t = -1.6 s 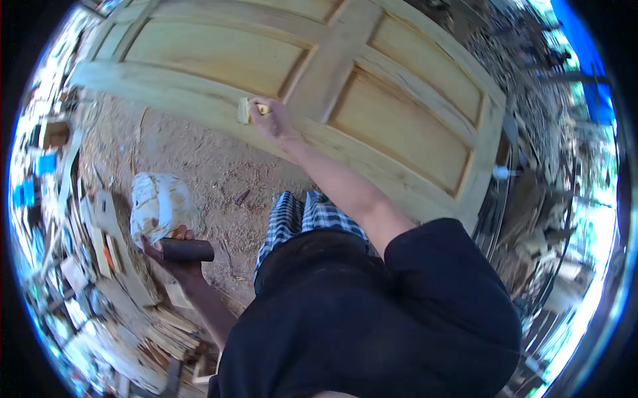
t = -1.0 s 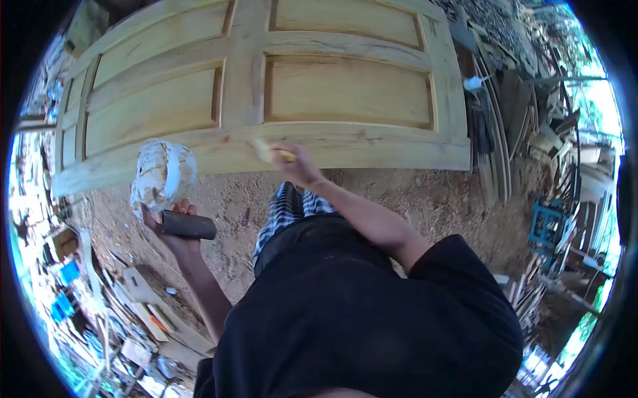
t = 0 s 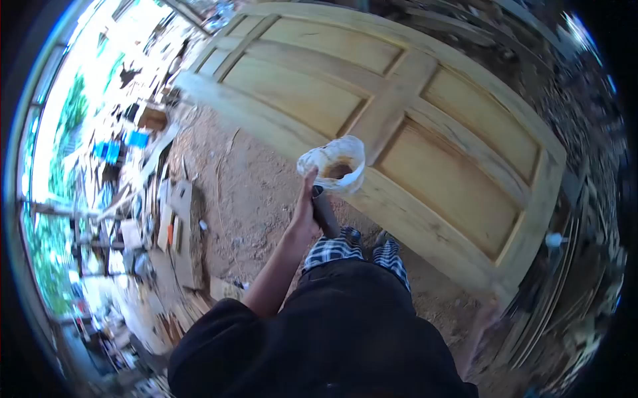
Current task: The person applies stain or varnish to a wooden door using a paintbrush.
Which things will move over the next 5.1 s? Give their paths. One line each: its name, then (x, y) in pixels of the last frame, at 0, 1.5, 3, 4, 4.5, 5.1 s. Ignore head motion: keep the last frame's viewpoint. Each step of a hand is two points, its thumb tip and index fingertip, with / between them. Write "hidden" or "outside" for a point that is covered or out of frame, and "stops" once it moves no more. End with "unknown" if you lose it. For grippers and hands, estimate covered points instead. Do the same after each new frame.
yellow-handled paintbrush: (488, 301) (335, 115) (269, 81) (258, 85) (242, 98) (270, 92)
stained white plastic container: (334, 165) (206, 149) (195, 124) (178, 119) (188, 97) (191, 92)
dark roll of sandpaper: (325, 212) (210, 179) (201, 147) (178, 137) (184, 118) (185, 114)
left hand: (304, 170)/(320, 173) (189, 159)/(205, 158) (181, 133)/(195, 136) (164, 126)/(177, 128) (174, 103)/(185, 107) (176, 96)/(188, 99)
right hand: (486, 300)/(486, 297) (346, 105)/(346, 107) (267, 80)/(269, 81) (255, 84)/(259, 84) (241, 98)/(244, 97) (267, 92)/(270, 92)

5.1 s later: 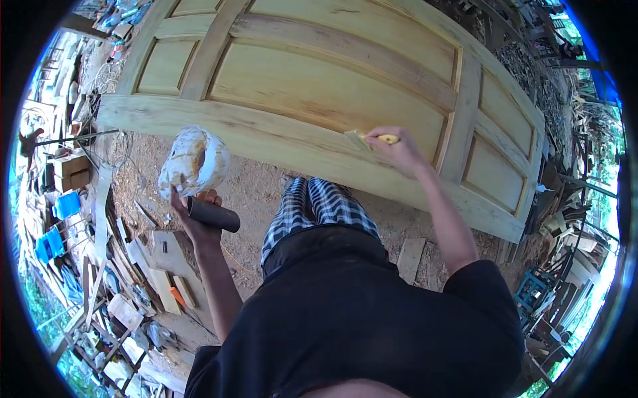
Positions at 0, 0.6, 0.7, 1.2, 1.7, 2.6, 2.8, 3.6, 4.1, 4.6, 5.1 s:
yellow-handled paintbrush: (370, 139) (336, 105) (321, 108) (401, 169) (361, 132) (353, 85) (345, 75) (360, 126) (400, 129) (355, 128) (324, 164)
stained white plastic container: (194, 163) (204, 166) (206, 159) (215, 146) (222, 120) (201, 144) (199, 146) (197, 151) (201, 153) (184, 161) (178, 163)
dark roll of sandpaper: (213, 215) (226, 215) (228, 212) (231, 201) (230, 180) (219, 194) (219, 195) (220, 204) (221, 204) (206, 209) (196, 210)
left hand: (171, 190)/(191, 178) (180, 193)/(201, 181) (182, 188)/(203, 177) (188, 172)/(210, 161) (188, 147)/(211, 135) (176, 168)/(196, 158) (174, 171)/(196, 160) (175, 179)/(197, 170) (177, 179)/(199, 168) (163, 188)/(184, 173) (156, 189)/(176, 175)
right hand: (366, 139)/(364, 137) (341, 110)/(339, 109) (331, 113)/(329, 110) (404, 166)/(404, 165) (364, 139)/(362, 136) (353, 85)/(353, 84) (342, 93)/(342, 90) (362, 126)/(361, 124) (395, 135)/(395, 131) (344, 136)/(345, 133) (326, 169)/(326, 163)

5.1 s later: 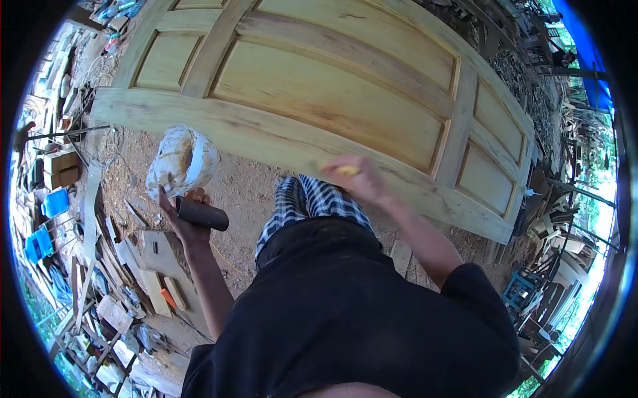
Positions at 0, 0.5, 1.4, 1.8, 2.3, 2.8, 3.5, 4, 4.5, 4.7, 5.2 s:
yellow-handled paintbrush: (332, 169) (356, 128) (262, 99) (337, 142) (364, 143) (304, 185) (403, 193) (440, 225) (453, 188) (480, 103) (462, 73)
stained white plastic container: (182, 163) (181, 177) (159, 211) (164, 202) (179, 165) (187, 160) (243, 115) (287, 86) (303, 83) (306, 80) (317, 81)
dark roll of sandpaper: (201, 214) (207, 225) (193, 249) (194, 242) (201, 215) (209, 212) (242, 174) (274, 146) (297, 137) (305, 135) (321, 133)
left hand: (159, 191)/(180, 176) (161, 210)/(181, 193) (149, 247)/(164, 225) (150, 232)/(168, 215) (157, 193)/(179, 181) (162, 190)/(185, 174) (209, 131)/(229, 127) (253, 92)/(268, 96) (277, 83)/(285, 94) (282, 81)/(292, 93) (297, 78)/(305, 94)
right hand: (335, 173)/(334, 168) (349, 129)/(347, 125) (268, 99)/(268, 96) (343, 129)/(341, 129) (355, 151)/(357, 146) (311, 184)/(309, 183) (405, 194)/(404, 191) (440, 221)/(442, 220) (454, 174)/(456, 181) (479, 104)/(479, 105) (463, 73)/(463, 73)

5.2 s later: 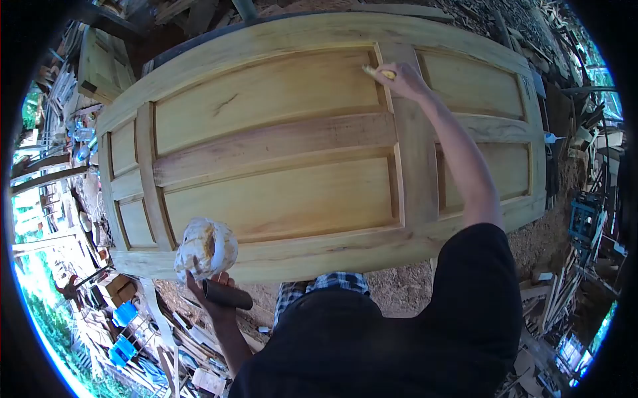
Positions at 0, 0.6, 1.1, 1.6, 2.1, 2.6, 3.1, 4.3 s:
yellow-handled paintbrush: (378, 74) (401, 144) (400, 145) (403, 179) (407, 226) (370, 284) (391, 226) (363, 108)
stained white plastic container: (205, 249) (204, 252) (207, 254) (209, 260) (211, 267) (204, 281) (206, 291) (190, 283)
dark roll of sandpaper: (227, 295) (223, 298) (224, 300) (226, 305) (226, 308) (224, 318) (227, 325) (218, 318)
left hand: (185, 273)/(204, 266) (182, 277)/(201, 266) (185, 278)/(204, 266) (187, 284)/(205, 270) (190, 291)/(206, 276) (188, 305)/(202, 286) (190, 314)/(204, 295) (181, 307)/(194, 293)
right hand: (379, 74)/(381, 72) (401, 156)/(401, 151) (403, 157)/(401, 149) (404, 181)/(406, 174) (408, 236)/(407, 229) (376, 283)/(378, 277) (387, 229)/(385, 223) (345, 113)/(346, 109)

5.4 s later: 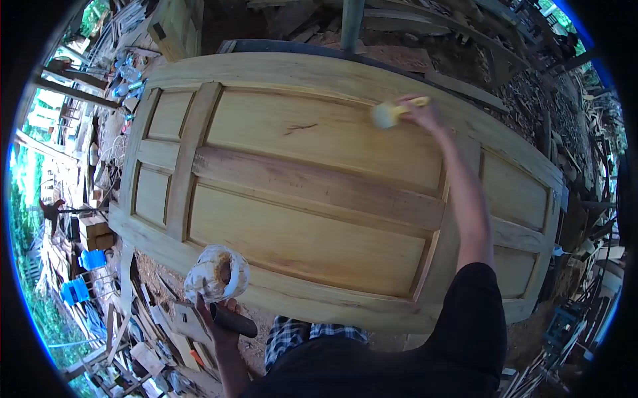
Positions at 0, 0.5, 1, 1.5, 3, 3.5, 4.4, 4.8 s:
yellow-handled paintbrush: (398, 111) (403, 62) (499, 121) (394, 58) (226, 90) (191, 130) (214, 178) (185, 199)
stained white plastic container: (216, 275) (219, 273) (220, 266) (180, 242) (127, 218) (121, 222) (107, 239) (96, 244)
dark roll of sandpaper: (233, 320) (237, 320) (235, 311) (190, 284) (128, 251) (124, 259) (115, 272) (104, 275)
left hand: (196, 297)/(214, 289) (197, 294)/(218, 288) (199, 286)/(219, 281) (162, 257)/(180, 253) (112, 231)/(126, 227) (106, 237)/(122, 230) (97, 252)/(109, 247) (88, 257)/(99, 253)
right hand: (407, 100)/(404, 99) (406, 55)/(405, 54) (488, 112)/(491, 111) (384, 55)/(387, 57) (225, 94)/(228, 91) (187, 135)/(190, 132) (208, 173)/(210, 174) (184, 209)/(185, 206)

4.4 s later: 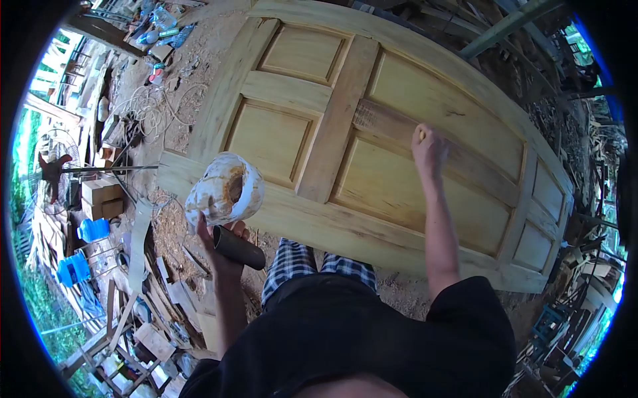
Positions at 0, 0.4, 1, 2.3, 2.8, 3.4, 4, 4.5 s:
yellow-handled paintbrush: (423, 134) (374, 149) (305, 239) (301, 55) (247, 45) (199, 119) (213, 195) (272, 234)
stained white plastic container: (224, 192) (178, 204) (167, 201) (142, 188) (142, 192) (133, 230) (135, 232) (171, 220)
dark roll of sandpaper: (239, 249) (192, 255) (179, 250) (157, 231) (159, 231) (152, 265) (146, 271) (170, 262)
left hand: (198, 217)/(223, 207) (156, 228)/(178, 219) (148, 223)/(167, 214) (125, 212)/(144, 205) (126, 216)/(145, 206) (122, 257)/(137, 244) (118, 252)/(134, 239) (142, 231)/(166, 225)
right hand: (414, 128)/(414, 129) (367, 160)/(368, 156) (307, 245)/(307, 241) (292, 60)/(293, 58) (241, 51)/(243, 50) (196, 140)/(201, 144) (215, 200)/(217, 191) (279, 241)/(283, 233)

